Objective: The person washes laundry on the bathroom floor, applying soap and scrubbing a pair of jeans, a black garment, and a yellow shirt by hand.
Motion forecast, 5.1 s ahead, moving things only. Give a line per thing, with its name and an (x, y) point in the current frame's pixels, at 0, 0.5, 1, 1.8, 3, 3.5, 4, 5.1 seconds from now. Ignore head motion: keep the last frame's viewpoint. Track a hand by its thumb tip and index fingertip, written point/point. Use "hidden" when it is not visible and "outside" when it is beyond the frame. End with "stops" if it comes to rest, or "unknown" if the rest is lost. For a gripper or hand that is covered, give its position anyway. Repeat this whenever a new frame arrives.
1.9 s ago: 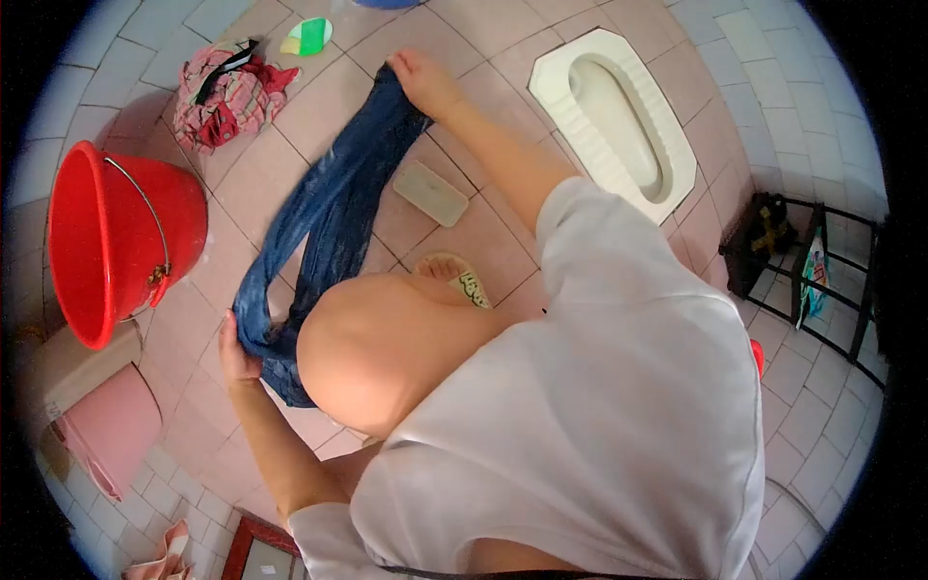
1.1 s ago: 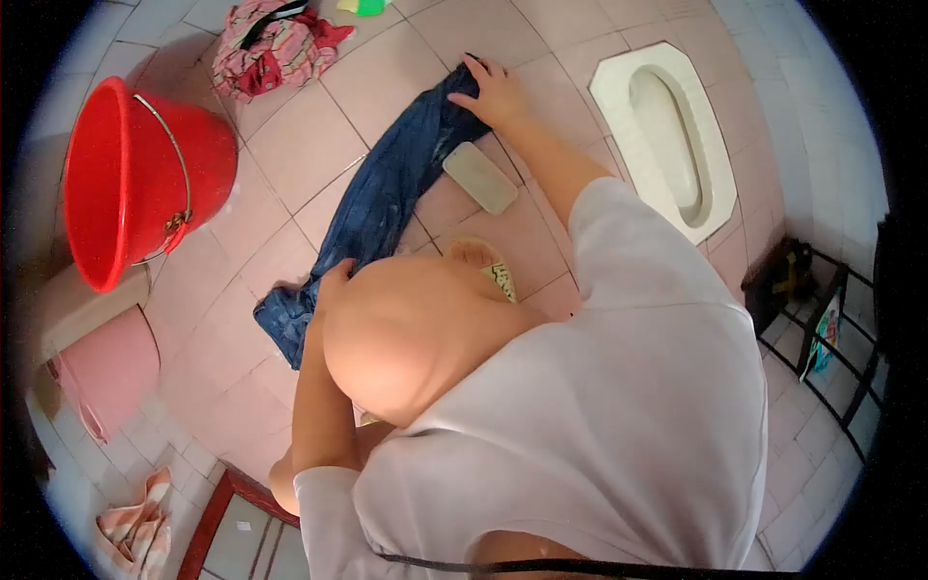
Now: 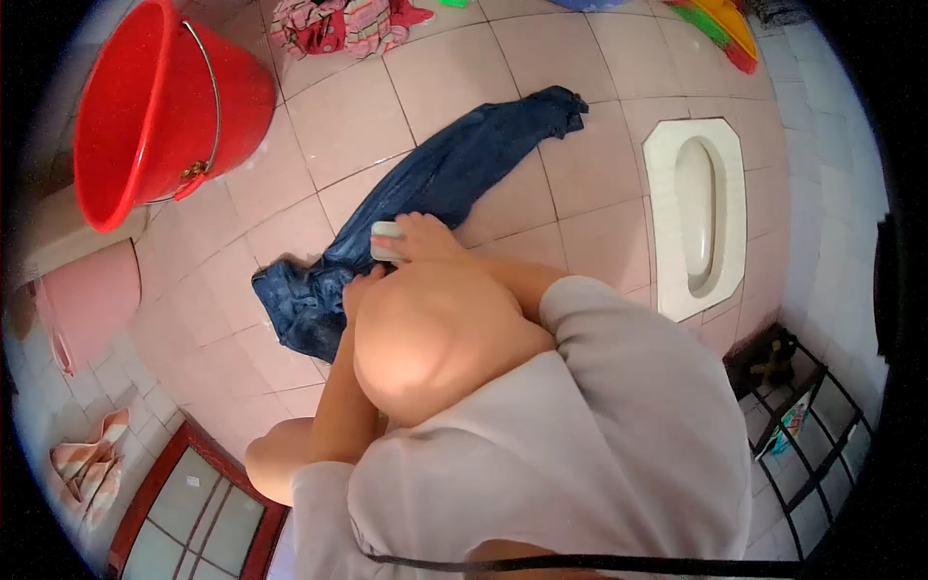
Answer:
blue jeans: (413, 186) (423, 179) (418, 175) (404, 200) (408, 207) (425, 195) (432, 159) (406, 240)
scrub brush with red bristles: (394, 241) (401, 223) (397, 215) (424, 147) (533, 72) (458, 132) (415, 195) (651, 113)
left hand: (400, 282)/(384, 277) (397, 272)/(382, 271) (400, 271)/(382, 264) (336, 303)/(317, 309) (296, 313)/(299, 317) (263, 302)/(263, 311) (309, 325)/(305, 327) (262, 323)/(277, 309)
right hand: (401, 265)/(382, 242) (422, 199)/(430, 168) (398, 225)/(405, 211) (428, 170)/(425, 150) (514, 73)/(521, 52) (460, 160)/(449, 135) (430, 217)/(416, 193) (643, 84)/(620, 94)

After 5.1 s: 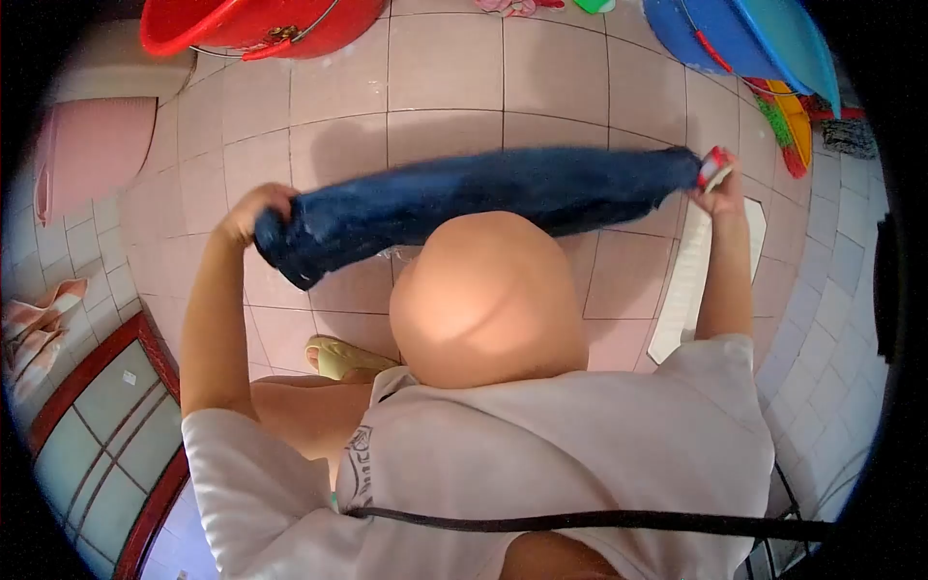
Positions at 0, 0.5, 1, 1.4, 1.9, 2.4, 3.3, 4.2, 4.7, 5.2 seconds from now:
blue jeans: (478, 186) (505, 128) (464, 147) (498, 142) (493, 140) (491, 150) (486, 160) (507, 144) (493, 156) (438, 171)
scrub brush with red bristles: (713, 171) (393, 142) (494, 111) (608, 119) (621, 126) (558, 107) (545, 79) (420, 149) (406, 177) (599, 156)
left hand: (286, 217)/(305, 209) (394, 180)/(389, 194) (391, 218)/(383, 229) (381, 211)/(373, 223) (379, 219)/(370, 231) (389, 271)/(375, 270) (369, 226)/(369, 228) (353, 242)/(350, 236) (323, 247)/(317, 244) (364, 236)/(342, 188)
right hand: (719, 145)/(696, 144) (393, 173)/(387, 136) (484, 135)/(501, 119) (588, 133)/(601, 112) (603, 130)/(614, 104) (548, 127)/(548, 98) (522, 97)/(530, 71) (429, 174)/(413, 153) (430, 192)/(415, 165) (591, 165)/(616, 161)

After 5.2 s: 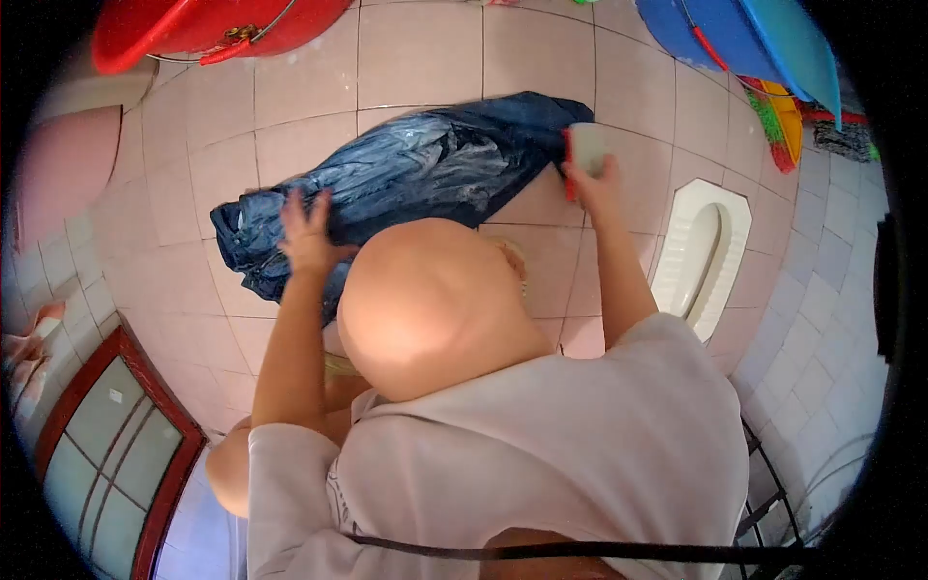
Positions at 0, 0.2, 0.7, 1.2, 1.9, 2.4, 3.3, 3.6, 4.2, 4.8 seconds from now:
blue jeans: (413, 171) (420, 174) (436, 153) (406, 182) (431, 147) (433, 154) (436, 159) (427, 158) (319, 92) (307, 129)
scrub brush with red bristles: (584, 152) (629, 124) (373, 193) (416, 133) (429, 177) (404, 200) (548, 16) outside stops
left hand: (338, 243)/(313, 194) (335, 241)/(334, 216) (335, 248)/(331, 244) (343, 253)/(332, 247) (334, 250)/(326, 249) (333, 259)/(327, 260) (324, 260)/(323, 260) (309, 242)/(303, 239) outside/(541, 55) outside/(528, 18)
right hand: (576, 163)/(602, 158) (616, 114)/(632, 122) (392, 205)/(373, 180) (424, 159)/(432, 127) (437, 180)/(452, 176) (427, 188)/(440, 179) (544, 31)/(565, 15) (543, 56)/(592, 62) outside (479, 40)/(515, 29)

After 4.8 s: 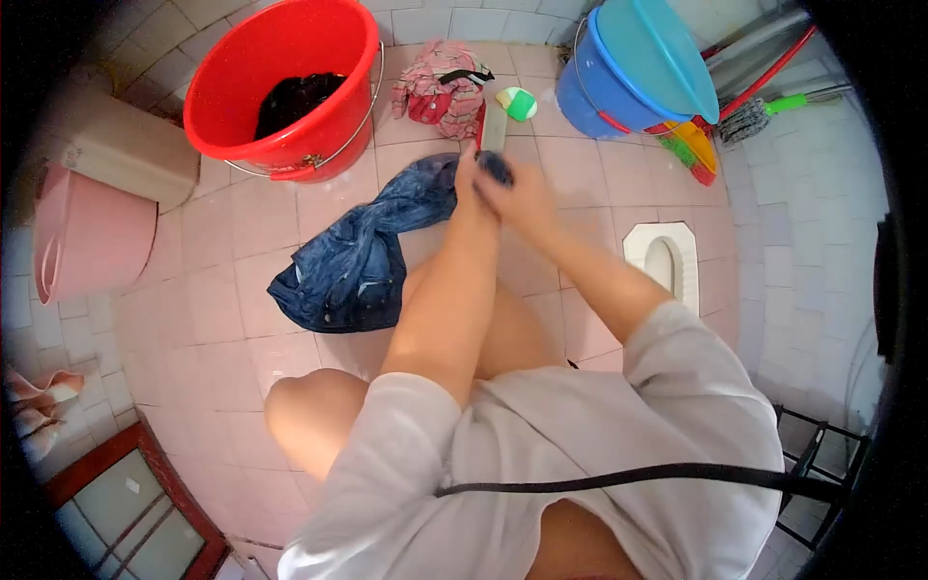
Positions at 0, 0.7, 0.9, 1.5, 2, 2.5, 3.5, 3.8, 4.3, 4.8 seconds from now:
blue jeans: (380, 229) (389, 217) (390, 220) (394, 226) (384, 231) (342, 268) (346, 260) (369, 245) (389, 237) (406, 219)
left hand: (481, 141)/(498, 150) (476, 129)/(492, 125) (491, 143)/(509, 148) (477, 136)/(494, 141) (500, 138)/(533, 177) (388, 156)/(402, 159) (423, 136)/(454, 130) (432, 140)/(450, 156) (458, 141)/(478, 151) (468, 137)/(490, 155)
right hand: (483, 169)/(495, 159) (521, 121)/(511, 125) (503, 155)/(504, 139) (477, 163)/(497, 156) (533, 53)/(530, 84) (385, 160)/(414, 159) (430, 197)/(444, 180) (449, 203)/(458, 188) (480, 174)/(490, 161) (511, 148)/(521, 144)

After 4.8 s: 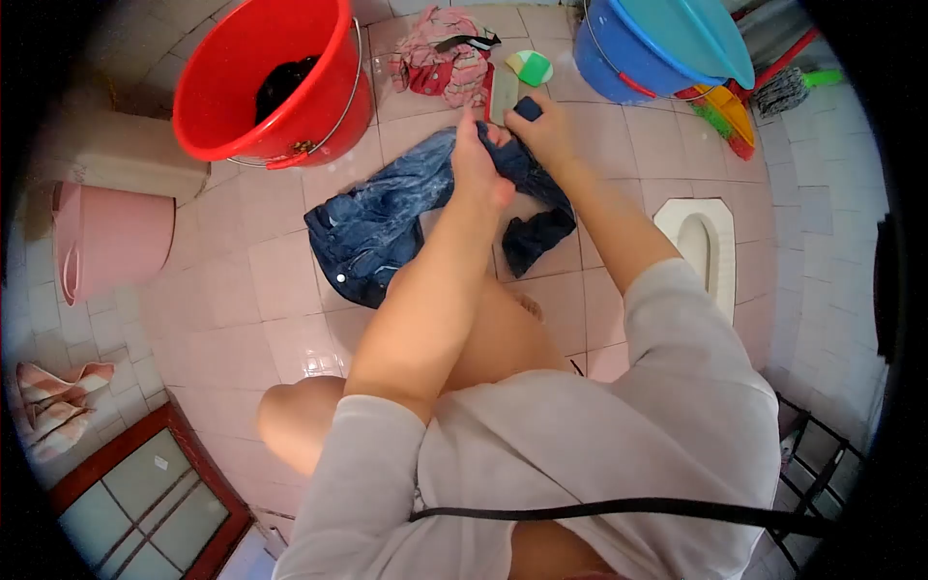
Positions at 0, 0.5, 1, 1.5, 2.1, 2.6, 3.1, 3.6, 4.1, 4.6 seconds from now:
blue jeans: (394, 203) (421, 200) (429, 185) (421, 191) (427, 189) (513, 178) (441, 183) (418, 177) (373, 173) (339, 178)
left hand: (456, 110)/(481, 127) (459, 126)/(500, 135) (459, 124)/(486, 142) (470, 133)/(483, 143) (438, 138)/(479, 144) (452, 146)/(473, 146) (355, 152)/(388, 136) (316, 138)/(345, 144) (340, 160)/(361, 173) (379, 166)/(396, 162)
right hand: (508, 117)/(522, 113) (518, 201)/(521, 183) (480, 179)/(495, 180) (496, 147)/(503, 145) (484, 205)/(497, 190) (459, 180)/(479, 178) (491, 211)/(488, 189) (491, 188)/(531, 154) (417, 166)/(434, 137) (349, 211)/(358, 182)

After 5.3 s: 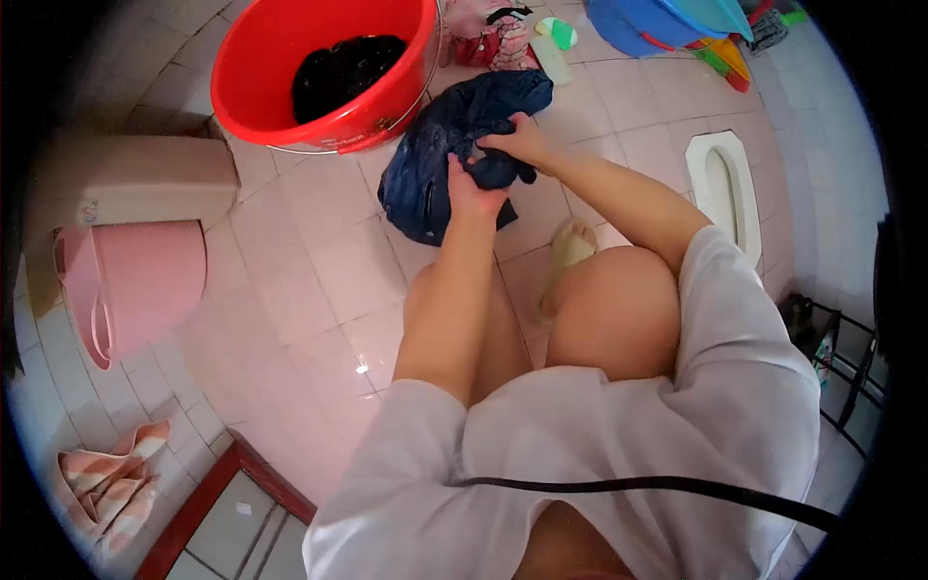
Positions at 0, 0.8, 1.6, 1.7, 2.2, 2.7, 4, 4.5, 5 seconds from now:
blue jeans: (442, 145) (438, 132) (445, 128) (449, 120) (460, 122) (454, 127) (480, 118) (468, 139) (492, 182)
left hand: (451, 158)/(473, 146) (441, 159)/(458, 147) (448, 130)/(478, 123) (447, 132)/(478, 126) (478, 140)/(502, 135) (443, 154)/(467, 146) (470, 146)/(490, 138) (491, 148)/(495, 157) (490, 193)/(499, 201)
right hand: (485, 138)/(505, 119) (452, 191)/(452, 169) (483, 154)/(489, 140) (479, 168)/(487, 152) (481, 141)/(493, 138) (461, 179)/(467, 172) (470, 164)/(482, 152) (493, 146)/(504, 135) (481, 182)/(476, 152)

